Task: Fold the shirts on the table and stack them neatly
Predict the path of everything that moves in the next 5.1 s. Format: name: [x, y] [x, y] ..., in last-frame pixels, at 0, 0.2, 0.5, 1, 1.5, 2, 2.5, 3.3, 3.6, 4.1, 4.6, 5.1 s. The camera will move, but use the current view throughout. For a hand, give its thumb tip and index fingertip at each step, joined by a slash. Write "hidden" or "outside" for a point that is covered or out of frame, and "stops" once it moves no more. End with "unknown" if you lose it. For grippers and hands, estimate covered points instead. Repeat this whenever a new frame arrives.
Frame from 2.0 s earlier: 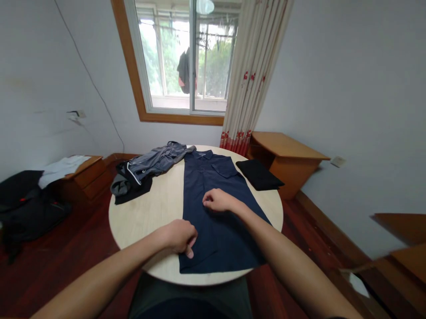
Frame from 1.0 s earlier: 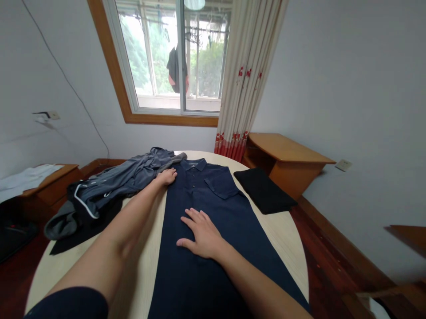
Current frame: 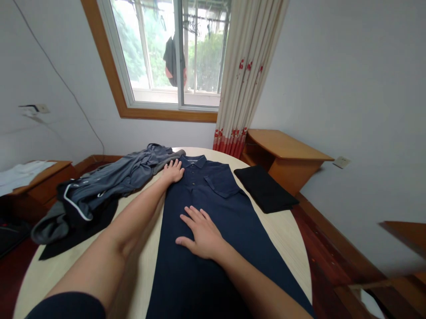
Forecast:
navy button-up shirt: [210, 218] [210, 219] [208, 220] [209, 230] [202, 237] [201, 229] [201, 221] [195, 222] [199, 222] [198, 215] [200, 216] [204, 207]
left hand: [184, 169]/[181, 163] [189, 184]/[186, 176] [191, 208]/[188, 194] [223, 279]/[224, 246] [219, 277]/[223, 245] outside/[245, 297] outside outside [192, 223]/[191, 210] [187, 196]/[183, 185] [191, 199]/[187, 190] [199, 178]/[196, 171]
right hand: [173, 241]/[178, 216] [175, 241]/[178, 217] [200, 217]/[198, 210] [265, 246]/[266, 232] [250, 292]/[236, 252] [235, 194]/[231, 190] [223, 173]/[223, 171] [196, 179]/[199, 170] [197, 185]/[202, 176] unknown

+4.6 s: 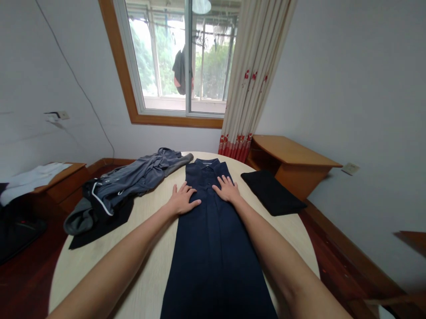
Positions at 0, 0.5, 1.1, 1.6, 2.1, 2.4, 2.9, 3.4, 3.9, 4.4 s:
navy button-up shirt: [210, 216] [213, 209] [213, 205] [215, 202] [216, 210] [216, 211] [217, 212] [215, 211] [216, 220] [219, 225]
left hand: [202, 199]/[197, 192] [208, 180]/[204, 173] [205, 181]/[203, 176] [202, 228]/[204, 210] [201, 271]/[206, 247] [201, 268]/[204, 249] [201, 269]/[204, 250] [202, 273]/[208, 242] [201, 306]/[214, 264] [184, 268]/[201, 254]
right hand: [213, 185]/[219, 177] [217, 179]/[223, 173] [229, 171]/[227, 171] [226, 235]/[222, 218] outside/[247, 306] outside [291, 313]/[281, 309] [237, 240]/[237, 230] [228, 229]/[227, 216] [258, 250]/[243, 239]

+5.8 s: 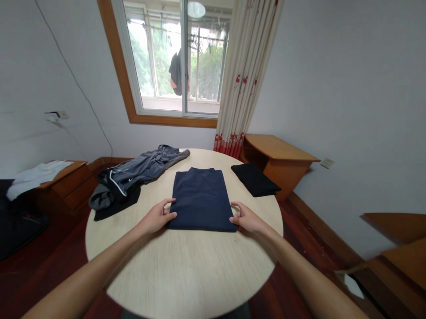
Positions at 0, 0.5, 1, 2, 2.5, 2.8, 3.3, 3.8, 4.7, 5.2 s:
navy button-up shirt: [200, 199] [202, 211] [201, 213] [203, 210] [201, 208] [202, 206] [198, 190] [197, 192] [197, 218] [196, 214]
left hand: [179, 214]/[177, 201] [179, 207]/[171, 195] [181, 181]/[178, 181] [195, 188]/[195, 182] [192, 192]/[189, 184] [209, 230]/[209, 213] [198, 198]/[197, 189] [182, 198]/[181, 188] [177, 189]/[175, 183] [165, 210]/[180, 202]
right hand: [230, 219]/[229, 205] [224, 203]/[228, 193] [221, 182]/[221, 180] [206, 191]/[205, 181] [212, 188]/[215, 180] [210, 206]/[215, 193] [201, 197]/[200, 188] [214, 193]/[216, 186] [213, 189]/[214, 182] [228, 209]/[214, 199]

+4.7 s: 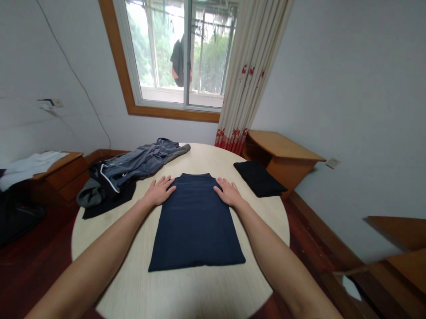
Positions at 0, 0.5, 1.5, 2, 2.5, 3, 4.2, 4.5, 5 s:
navy button-up shirt: [196, 217] [196, 214] [193, 183] [195, 185] [195, 188] [197, 193] [200, 198] stops
left hand: [175, 186]/[174, 179] [162, 208]/[178, 200] [177, 181]/[174, 180] [175, 192]/[170, 185] [175, 190]/[163, 198] [177, 201]/[162, 206] [181, 183]/[177, 182] stops
right hand: [215, 187]/[215, 179] [230, 209]/[215, 198] [219, 181]/[219, 182] [218, 190]/[222, 190] [219, 191]/[225, 197] [224, 196]/[232, 199] [225, 181]/[223, 177] stops

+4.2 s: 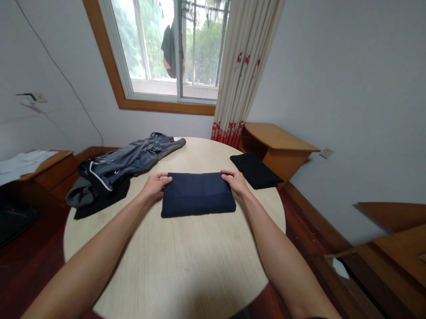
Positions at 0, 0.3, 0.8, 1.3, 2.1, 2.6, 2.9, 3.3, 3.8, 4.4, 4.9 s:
navy button-up shirt: [197, 193] [197, 192] [197, 193] [197, 193] [196, 193] [196, 193] [195, 193] [189, 204] [190, 206] [223, 183] [257, 163]
right hand: [222, 175]/[220, 171] [222, 175]/[217, 172] [222, 176]/[220, 174] [220, 176]/[219, 173] [203, 186]/[206, 177] [211, 183]/[216, 175] [203, 188]/[203, 178] [205, 190]/[213, 201] [203, 188]/[207, 187] [238, 162]/[237, 159] [256, 141]/[262, 137]

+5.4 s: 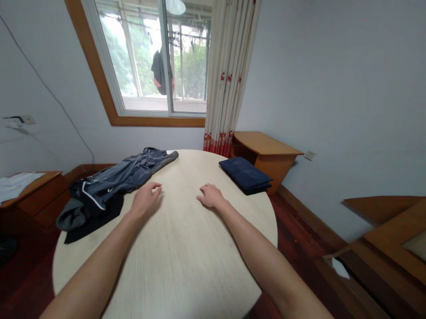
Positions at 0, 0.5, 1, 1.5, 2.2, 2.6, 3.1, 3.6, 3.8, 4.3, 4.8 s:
gray-blue polo shirt: [125, 176] [125, 176] [123, 174] [122, 177] [183, 199] [182, 245] [189, 258] [188, 262] [187, 262] [194, 262] [193, 261]
left hand: [162, 187]/[163, 187] [137, 190]/[132, 182] [129, 183]/[125, 182] [105, 188]/[97, 181] [173, 196]/[182, 191] [149, 184]/[152, 177] [157, 195]/[151, 193] [168, 199]/[176, 193] [164, 197]/[173, 192] [170, 191]/[168, 185] [173, 188]/[180, 195]
right hand: [197, 196]/[201, 190] [200, 197]/[202, 189] [201, 197]/[202, 190] [201, 198]/[202, 190] [197, 199]/[193, 196] [188, 211]/[187, 213] [186, 210]/[186, 207] [189, 209]/[184, 199] [190, 203]/[190, 199] [198, 186]/[199, 180] [191, 191]/[193, 187]

